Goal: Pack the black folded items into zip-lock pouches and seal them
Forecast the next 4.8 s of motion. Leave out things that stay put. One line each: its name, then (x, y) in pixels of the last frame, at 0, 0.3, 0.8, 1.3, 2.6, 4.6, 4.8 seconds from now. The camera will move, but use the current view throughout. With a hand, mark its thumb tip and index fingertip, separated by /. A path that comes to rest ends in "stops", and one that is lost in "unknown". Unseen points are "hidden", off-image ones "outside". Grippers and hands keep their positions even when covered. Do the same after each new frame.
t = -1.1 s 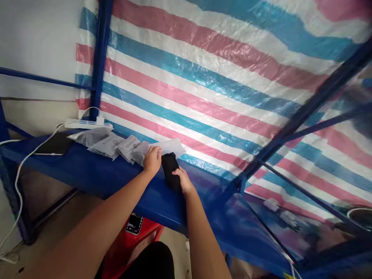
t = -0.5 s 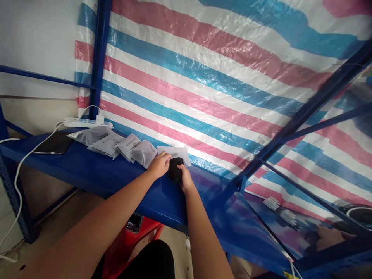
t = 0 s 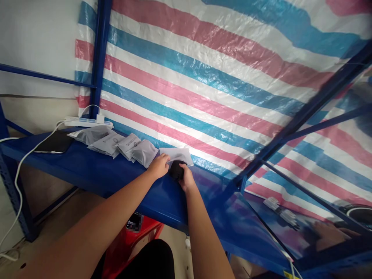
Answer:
frosted zip-lock pouch: (177, 156) (179, 157) (183, 163) (184, 165) (181, 166) (179, 163) (179, 163)
left hand: (165, 165)/(170, 162) (167, 166)/(173, 165) (171, 171)/(179, 170) (171, 170)/(170, 171) (176, 175)/(174, 178) (166, 163)/(171, 162) (166, 163)/(170, 162)
right hand: (179, 164)/(178, 165) (180, 164)/(180, 163) (183, 165)/(185, 162) (183, 164)/(184, 163) unknown

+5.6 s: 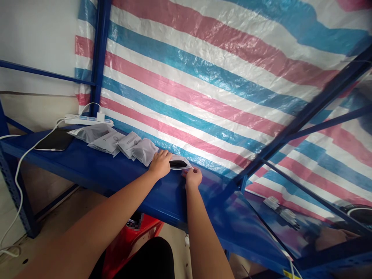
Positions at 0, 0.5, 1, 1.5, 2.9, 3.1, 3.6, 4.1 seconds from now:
black folded fabric item: (178, 164) (178, 160) (163, 153) (163, 153) hidden hidden hidden hidden
frosted zip-lock pouch: (180, 162) (176, 156) (169, 153) (168, 153) (182, 163) (182, 164) (185, 165) (178, 166)
left hand: (166, 162)/(171, 161) (176, 164)/(182, 158) (177, 163)/(180, 164) (175, 164)/(177, 165) (165, 158)/(167, 157) (166, 159)/(168, 158) (179, 174)/(178, 175) (176, 164)/(178, 167)
right hand: (190, 169)/(192, 167) (186, 163)/(185, 162) (179, 164)/(177, 162) (177, 164)/(176, 163) (198, 165)/(199, 169) (199, 167)/(200, 170) (186, 165)/(184, 168) (182, 167)/(180, 172)

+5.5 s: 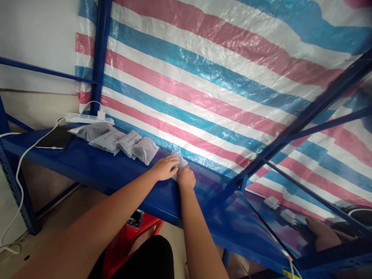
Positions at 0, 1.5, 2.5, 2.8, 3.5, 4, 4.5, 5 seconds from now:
frosted zip-lock pouch: (178, 164) (173, 164) (171, 166) stops
left hand: (177, 169)/(181, 166) (169, 157)/(171, 160) (171, 153)/(173, 156) (167, 153)/(169, 157) (166, 155)/(167, 158) (168, 153)/(169, 155) stops
right hand: (182, 169)/(183, 171) (169, 172)/(170, 164) (178, 167)/(175, 161) (176, 171)/(173, 168) (174, 171)/(175, 163) stops

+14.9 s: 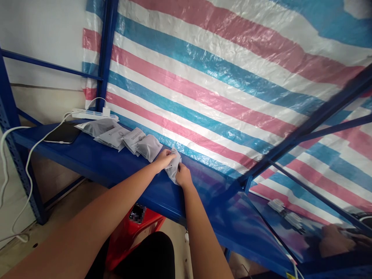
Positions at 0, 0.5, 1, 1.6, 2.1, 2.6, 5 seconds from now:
frosted zip-lock pouch: (173, 166) (173, 165) (173, 165) (173, 165) (179, 161) (173, 164) (168, 158)
right hand: (175, 168)/(174, 165) (175, 168)/(174, 165) (175, 168)/(174, 165) (175, 168)/(174, 165) (174, 164)/(176, 159) (185, 160)/(185, 157) (171, 165)/(168, 166)

